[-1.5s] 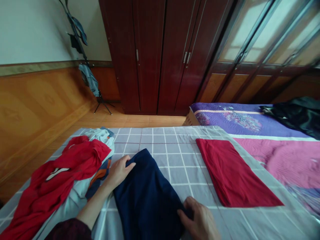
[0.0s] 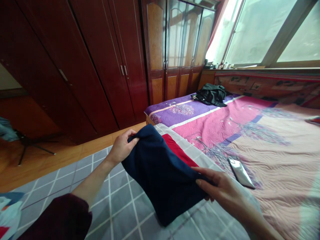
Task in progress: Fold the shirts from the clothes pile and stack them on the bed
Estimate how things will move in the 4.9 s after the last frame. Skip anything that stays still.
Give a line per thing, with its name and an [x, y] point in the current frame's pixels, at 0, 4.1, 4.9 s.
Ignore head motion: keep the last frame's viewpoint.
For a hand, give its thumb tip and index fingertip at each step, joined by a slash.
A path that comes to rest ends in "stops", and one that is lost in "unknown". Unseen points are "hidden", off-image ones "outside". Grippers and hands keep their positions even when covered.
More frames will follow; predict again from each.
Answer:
folded navy blue shirt: [164, 175] [154, 167] [154, 167]
red T-shirt with cartoon eyes: hidden outside [54, 230]
left hand: [139, 137]/[140, 136] outside [18, 173]/[46, 156]
right hand: [195, 179]/[186, 170] [75, 223]/[74, 222] [110, 211]/[112, 214]

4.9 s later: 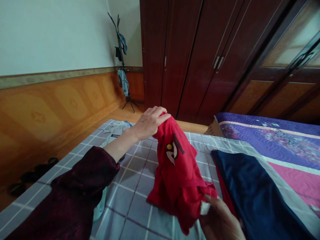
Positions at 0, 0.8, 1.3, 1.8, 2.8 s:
red T-shirt with cartoon eyes: [178, 172] [176, 163] [167, 164] [170, 185] [162, 187]
left hand: [159, 122]/[169, 120] [149, 174]/[157, 177] [137, 167]/[150, 172] [152, 157]/[156, 159] outside/[124, 215]
right hand: [201, 192]/[197, 194] [200, 204]/[208, 183] [195, 185]/[190, 181] [207, 200]/[204, 197] outside/[181, 231]

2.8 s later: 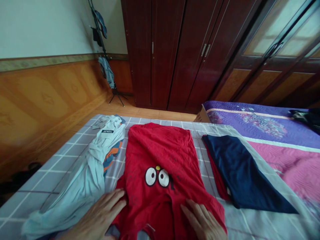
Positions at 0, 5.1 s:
red T-shirt with cartoon eyes: [161, 175] [158, 155]
left hand: [113, 233]/[127, 206] [128, 122]/[126, 123]
right hand: [190, 229]/[181, 208] [191, 123]/[193, 126]

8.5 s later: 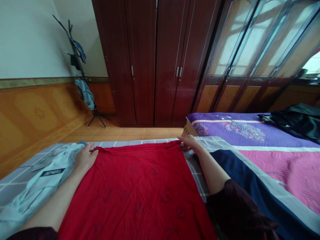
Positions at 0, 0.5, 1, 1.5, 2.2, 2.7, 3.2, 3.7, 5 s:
red T-shirt with cartoon eyes: [139, 199] [138, 197] [138, 197] [140, 198] [137, 212] [137, 212] [137, 212] [137, 212] [136, 220]
left hand: [97, 149]/[95, 144] [98, 151]/[96, 154] [98, 151]/[95, 150] [98, 151]/[96, 148] [80, 189]/[86, 175] [43, 204]/[65, 186] outside/[57, 237] outside [135, 193]/[135, 176]
right hand: [176, 139]/[179, 144] [176, 141]/[179, 143] [176, 147]/[182, 149] [178, 146]/[182, 147] [164, 145]/[166, 146] [165, 145]/[167, 147] [164, 144]/[167, 147] [142, 176]/[144, 161] outside

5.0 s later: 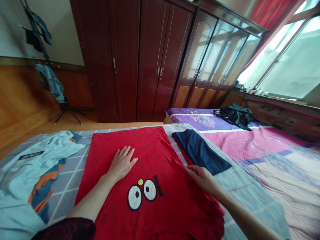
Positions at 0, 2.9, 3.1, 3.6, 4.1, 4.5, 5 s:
right hand: [188, 171]/[185, 172] [167, 137]/[170, 135] [164, 134]/[166, 132] [162, 130]/[165, 129] [151, 130]/[154, 126] [158, 129]/[163, 126] [148, 130]/[154, 124]

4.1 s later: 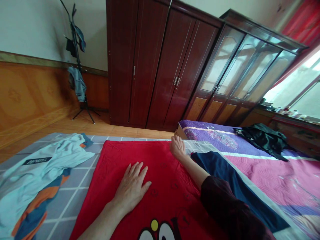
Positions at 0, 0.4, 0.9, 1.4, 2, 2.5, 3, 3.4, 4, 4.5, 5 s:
left hand: [149, 182]/[148, 168] [149, 182]/[147, 168] [150, 181]/[147, 166] [114, 160]/[109, 152] [135, 146]/[128, 140] [149, 159]/[143, 149] [157, 177]/[152, 162] [106, 219]/[107, 189] outside outside outside
right hand: [168, 146]/[170, 141] [175, 145]/[181, 142] [164, 146]/[171, 139] [164, 151]/[169, 142] [168, 151]/[173, 144] [163, 154]/[165, 146] [157, 158]/[158, 148] [164, 153]/[167, 145] outside/[137, 204] outside/[202, 216] outside

